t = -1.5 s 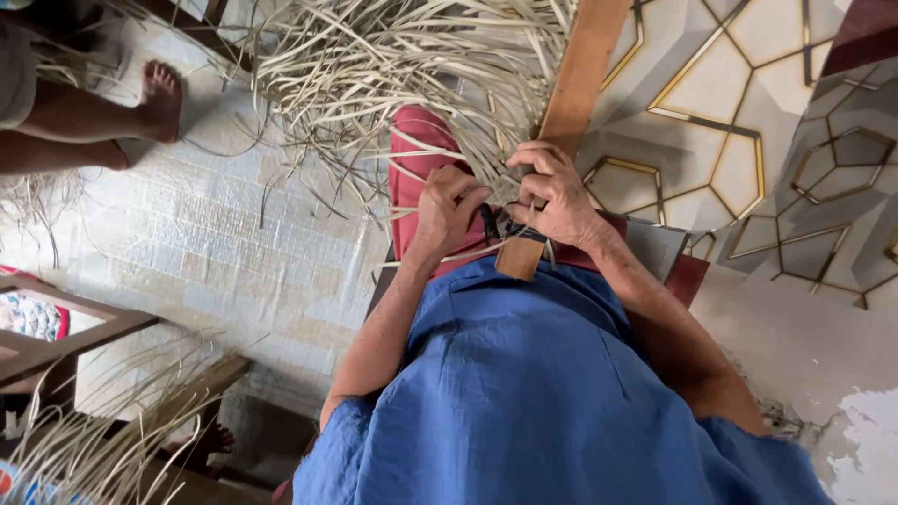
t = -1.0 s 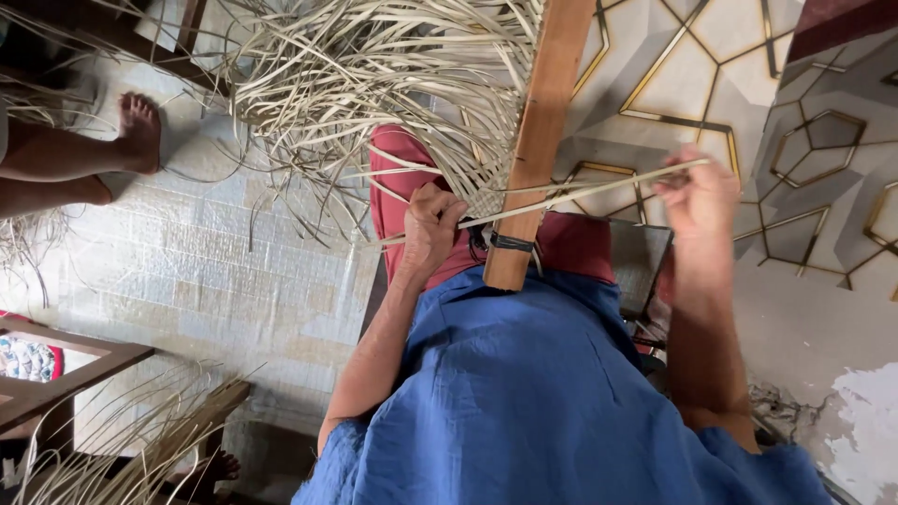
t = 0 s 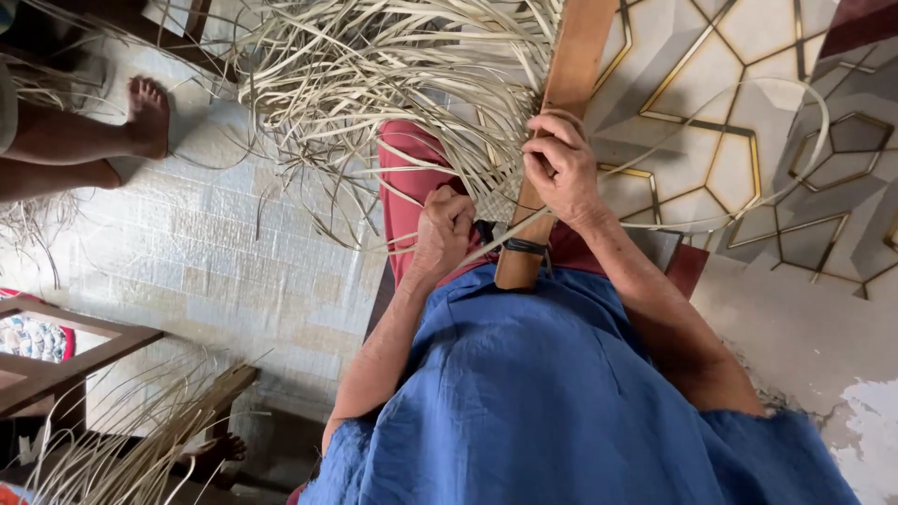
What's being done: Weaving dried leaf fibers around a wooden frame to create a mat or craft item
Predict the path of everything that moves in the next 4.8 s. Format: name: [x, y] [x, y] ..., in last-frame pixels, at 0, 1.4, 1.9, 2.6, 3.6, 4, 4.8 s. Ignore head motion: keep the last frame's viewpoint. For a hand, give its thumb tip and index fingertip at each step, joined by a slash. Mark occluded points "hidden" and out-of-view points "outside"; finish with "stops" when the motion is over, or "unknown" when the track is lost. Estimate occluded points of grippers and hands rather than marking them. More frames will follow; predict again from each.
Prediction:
dried leaf fiber weaving: [446, 98] [450, 122] [450, 123] [452, 120] [455, 108] stops
left hand: [467, 210]/[468, 221] [487, 217]/[485, 224] [486, 210]/[486, 216] [496, 207]/[477, 224] [499, 204]/[498, 208] [497, 201]/[496, 210] [507, 190]/[503, 176]
right hand: [526, 146]/[524, 144] [504, 237]/[511, 236] [498, 191]/[490, 190] [502, 223]/[502, 220] [508, 190]/[509, 174] [518, 212]/[518, 203] [525, 172]/[519, 161]

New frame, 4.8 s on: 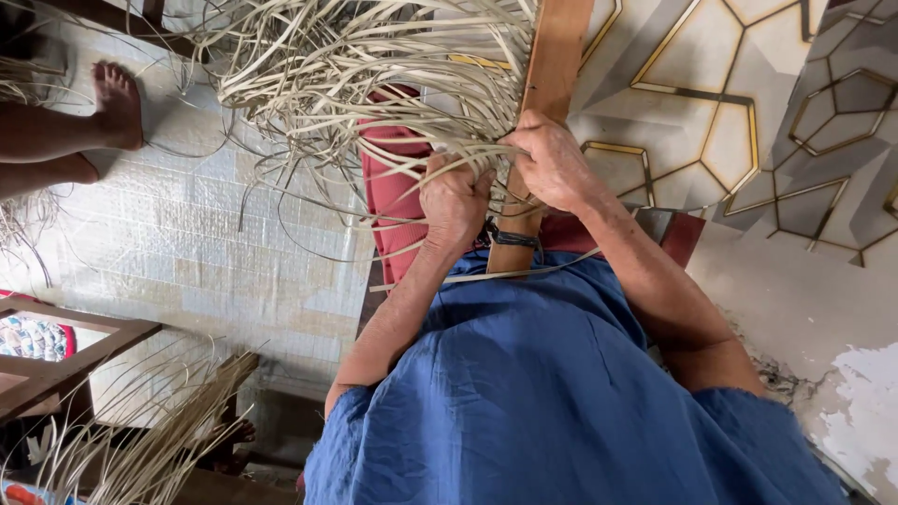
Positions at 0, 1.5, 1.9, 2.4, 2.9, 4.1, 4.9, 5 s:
dried leaf fiber weaving: [431, 87] [433, 85] [436, 88] [436, 79] [440, 67] [438, 77] [438, 88] [438, 87]
left hand: [490, 174]/[486, 160] [499, 166]/[494, 165] [498, 159]/[497, 167] [503, 158]/[476, 182] [509, 155]/[482, 168] [331, 55]/[226, 17] [465, 198]/[467, 199] [465, 199]/[467, 202]
right hand: [508, 155]/[503, 143] [499, 156]/[514, 140] [516, 185]/[524, 175] [817, 170]/[845, 152] outside [530, 186]/[552, 208] [518, 92]/[592, 34] [522, 95]/[594, 36]

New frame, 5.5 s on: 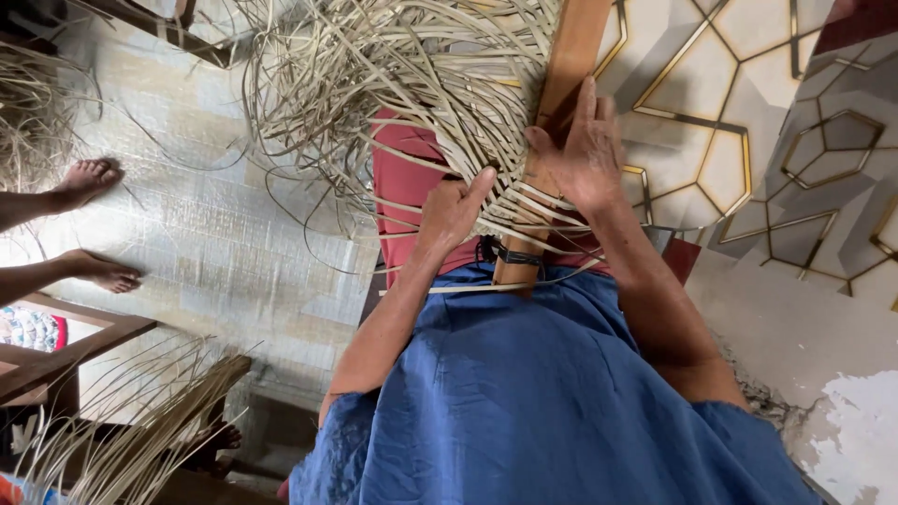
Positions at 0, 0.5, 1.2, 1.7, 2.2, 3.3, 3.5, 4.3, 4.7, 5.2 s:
left hand: [492, 175]/[455, 211] [511, 191]/[500, 172] [486, 197]/[484, 189] [253, 211]/[275, 193] [392, 189]/[391, 180] [479, 197]/[482, 196] [478, 200]/[481, 200] [484, 199]/[485, 198] [488, 196]/[482, 189] [489, 203]/[490, 199]
right hand: [529, 126]/[596, 78] [524, 168]/[499, 160] [523, 180]/[518, 171] [512, 183]/[512, 182] [528, 152]/[522, 128] [536, 146]/[535, 130] [536, 147]/[536, 129] [535, 147]/[532, 129] [537, 146]/[533, 128] [490, 172]/[483, 171]

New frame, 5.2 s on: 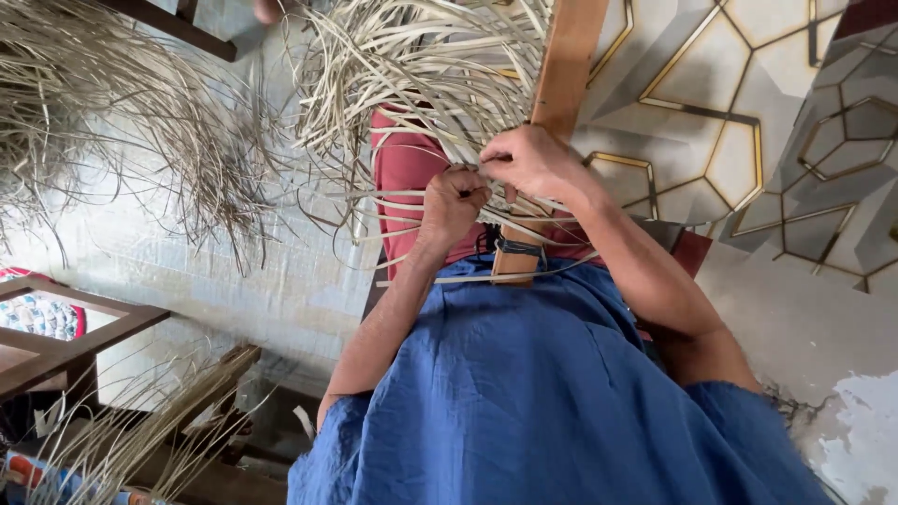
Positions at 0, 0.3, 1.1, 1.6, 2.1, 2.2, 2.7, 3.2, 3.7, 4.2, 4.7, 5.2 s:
left hand: [488, 196]/[489, 192] [486, 190]/[491, 183] [493, 186]/[492, 186] [495, 188]/[492, 183] [489, 182]/[492, 190] [487, 181]/[490, 191] [493, 175]/[491, 190] [497, 179]/[497, 186] [498, 182]/[494, 186] [497, 170]/[495, 182] [502, 169]/[494, 180] [508, 171]/[491, 179]
right hand: [488, 165]/[480, 164] [503, 156]/[510, 157] [529, 218]/[548, 215] [511, 186]/[515, 194] [498, 153]/[494, 156] [504, 158]/[494, 164] [511, 192]/[514, 193] [528, 201]/[551, 196] [507, 131]/[502, 126] [504, 157]/[503, 150] [502, 190]/[530, 184] [538, 194]/[559, 184]

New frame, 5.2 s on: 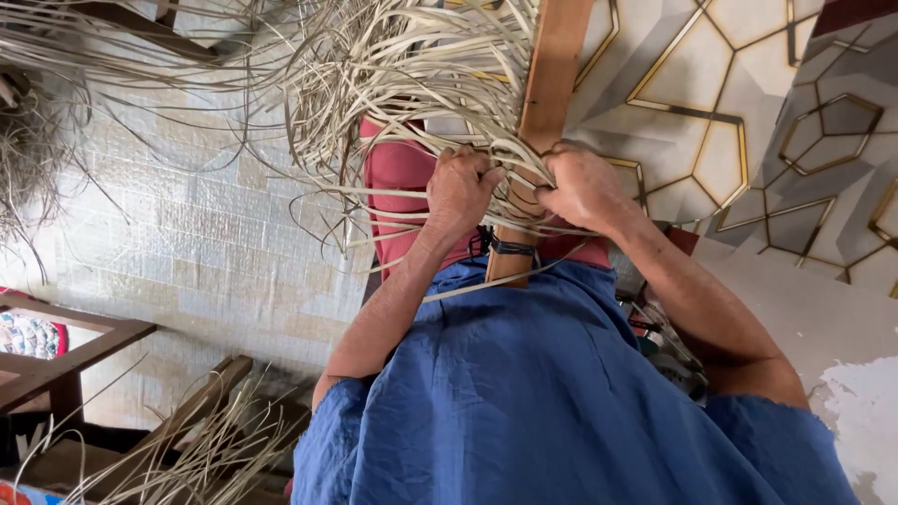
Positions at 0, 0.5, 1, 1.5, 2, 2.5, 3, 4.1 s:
left hand: [503, 174]/[486, 182] [503, 179]/[484, 180] [500, 165]/[478, 175] [500, 162]/[485, 176] [505, 161]/[495, 172] [503, 159]/[496, 167] [501, 157]/[491, 173] [454, 153]/[450, 163]
right hand: [533, 196]/[554, 186] [520, 158]/[522, 167] [519, 138]/[525, 148] [497, 142]/[533, 131] [531, 173]/[542, 166] [651, 188]/[646, 181] unknown

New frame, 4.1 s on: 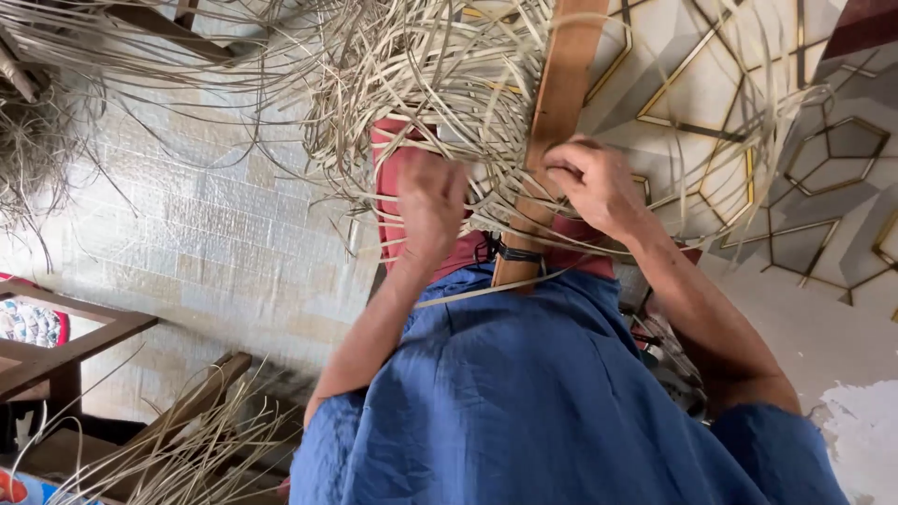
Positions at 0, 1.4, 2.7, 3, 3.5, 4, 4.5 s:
left hand: [466, 163]/[461, 173] [513, 186]/[511, 174] [499, 187]/[482, 177] [494, 190]/[486, 193] [481, 192]/[489, 192] [479, 199]/[489, 193] [490, 192]/[496, 185]
right hand: [545, 170]/[540, 161] [527, 189]/[520, 183] [468, 167]/[468, 153] [474, 171]/[462, 151] [493, 131]/[491, 111] [487, 165]/[484, 163] [490, 145]/[504, 153]

